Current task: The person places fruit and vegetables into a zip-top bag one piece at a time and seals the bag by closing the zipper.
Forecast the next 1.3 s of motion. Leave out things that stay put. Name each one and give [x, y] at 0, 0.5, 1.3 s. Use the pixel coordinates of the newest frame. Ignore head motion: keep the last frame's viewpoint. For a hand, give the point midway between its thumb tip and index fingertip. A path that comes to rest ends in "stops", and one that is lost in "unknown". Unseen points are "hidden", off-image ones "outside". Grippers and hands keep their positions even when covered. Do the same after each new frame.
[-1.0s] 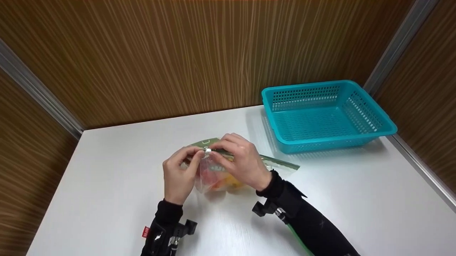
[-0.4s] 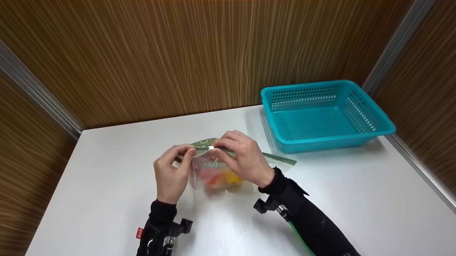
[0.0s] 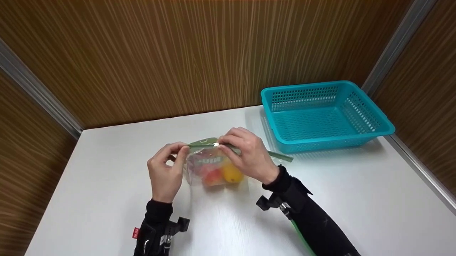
clear zip-top bag of produce: [219, 164] [215, 161] [212, 158]
left hand: [192, 146] [181, 143] [172, 142]
right hand: [221, 144] [229, 140] [243, 137]

